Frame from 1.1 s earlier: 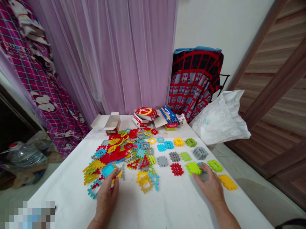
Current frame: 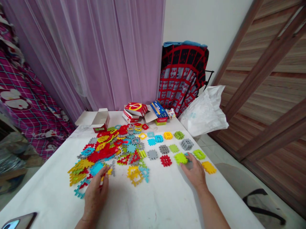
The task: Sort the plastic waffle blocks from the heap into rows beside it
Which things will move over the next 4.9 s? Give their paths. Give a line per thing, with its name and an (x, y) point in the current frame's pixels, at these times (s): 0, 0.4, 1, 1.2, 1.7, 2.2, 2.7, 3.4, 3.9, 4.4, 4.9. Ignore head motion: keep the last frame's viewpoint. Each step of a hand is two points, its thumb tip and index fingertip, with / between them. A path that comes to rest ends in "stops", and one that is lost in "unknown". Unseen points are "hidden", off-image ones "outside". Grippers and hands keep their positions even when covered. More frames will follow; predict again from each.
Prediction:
gray waffle frame block: hidden hidden hidden hidden hidden hidden (138, 146) (134, 142) (125, 172) (124, 174) (123, 175)
left hand: (107, 176)/(107, 168) (107, 176)/(107, 168) (107, 176)/(107, 168) (107, 176)/(107, 167) (107, 176)/(107, 168) (107, 175)/(108, 168) (110, 172)/(112, 164) (110, 172)/(113, 165) (119, 174)/(122, 172) (122, 173)/(123, 176) (119, 171)/(120, 177)
right hand: (182, 162)/(187, 153) (182, 162)/(187, 153) (182, 163)/(187, 153) (183, 162)/(187, 154) (194, 160)/(192, 158) (176, 161)/(173, 158) (140, 149)/(137, 143) (137, 146)/(135, 146) (133, 164)/(132, 169) (131, 166)/(130, 169) (128, 181)/(128, 170)

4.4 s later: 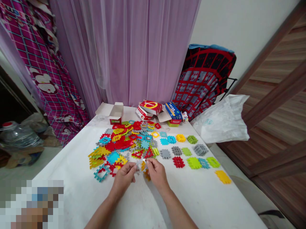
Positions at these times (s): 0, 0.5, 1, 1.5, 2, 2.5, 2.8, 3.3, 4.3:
gray waffle frame block: (142, 166) (141, 167) (192, 146) (205, 148) (204, 148) (203, 148) stops
right hand: (147, 160)/(144, 163) (143, 174)/(144, 163) (189, 148)/(193, 145) (203, 149)/(208, 147) (202, 150)/(208, 147) (203, 150)/(208, 146) (203, 150)/(208, 146) (203, 150)/(207, 146) (162, 145)/(159, 141)

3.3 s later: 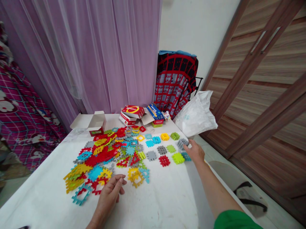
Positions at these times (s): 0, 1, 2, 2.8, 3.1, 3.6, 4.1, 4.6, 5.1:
gray waffle frame block: hidden (140, 149) (128, 170) (128, 173) (127, 175) (125, 173) (125, 174) (181, 143) (184, 142)
left hand: (125, 178)/(125, 177) (122, 173)/(123, 172) (122, 172)/(124, 171) (121, 172)/(122, 169) (121, 172)/(121, 172) (120, 170)/(119, 174) (119, 170)/(119, 173) (118, 171)/(120, 172) (119, 171)/(122, 172)
right hand: (185, 145)/(188, 140) (147, 148)/(144, 145) (127, 162)/(123, 162) (130, 167)/(127, 162) (129, 169)/(127, 168) (130, 172)/(130, 165) (128, 179)/(129, 171) (178, 144)/(184, 144) (185, 142)/(190, 142)

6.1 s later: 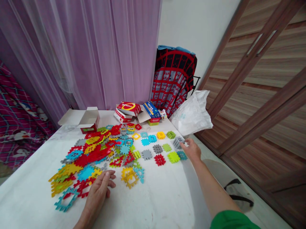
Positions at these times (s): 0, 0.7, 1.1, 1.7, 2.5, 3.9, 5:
gray waffle frame block: hidden hidden hidden hidden hidden (111, 157) (130, 170)
left hand: (111, 172)/(114, 172) (112, 172)/(115, 172) (112, 172)/(115, 172) (113, 172)/(115, 173) (115, 173)/(116, 175) (111, 164)/(109, 156) (125, 171)/(125, 173)
right hand: (181, 143)/(185, 141) (181, 143)/(185, 141) (181, 143)/(185, 141) (183, 140)/(183, 140) (141, 169)/(138, 172) (147, 175)/(145, 176) (136, 170)/(136, 167)

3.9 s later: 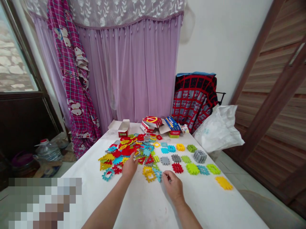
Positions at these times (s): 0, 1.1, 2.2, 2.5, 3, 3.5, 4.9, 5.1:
gray waffle frame block: (137, 155) (150, 165) (150, 170) (173, 156) (209, 153) (204, 155) (201, 154) (201, 154)
left hand: (137, 160)/(135, 154) (146, 162)/(147, 167) (147, 164)/(148, 169) (143, 161)/(146, 165) (135, 164)/(136, 168) stops
right hand: (164, 174)/(162, 176) (155, 165)/(155, 164) (152, 175)/(152, 168) (173, 158)/(176, 155) (207, 154)/(213, 155) (204, 155)/(208, 156) stops

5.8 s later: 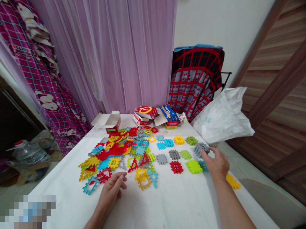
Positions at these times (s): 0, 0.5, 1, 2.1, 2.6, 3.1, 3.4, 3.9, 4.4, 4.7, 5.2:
right hand: (203, 150)/(208, 148) (200, 150)/(208, 147) (202, 151)/(208, 148) (213, 151)/(214, 148) (215, 154)/(211, 151) (211, 153)/(208, 150) (211, 152)/(212, 149) (203, 150)/(209, 146) stops

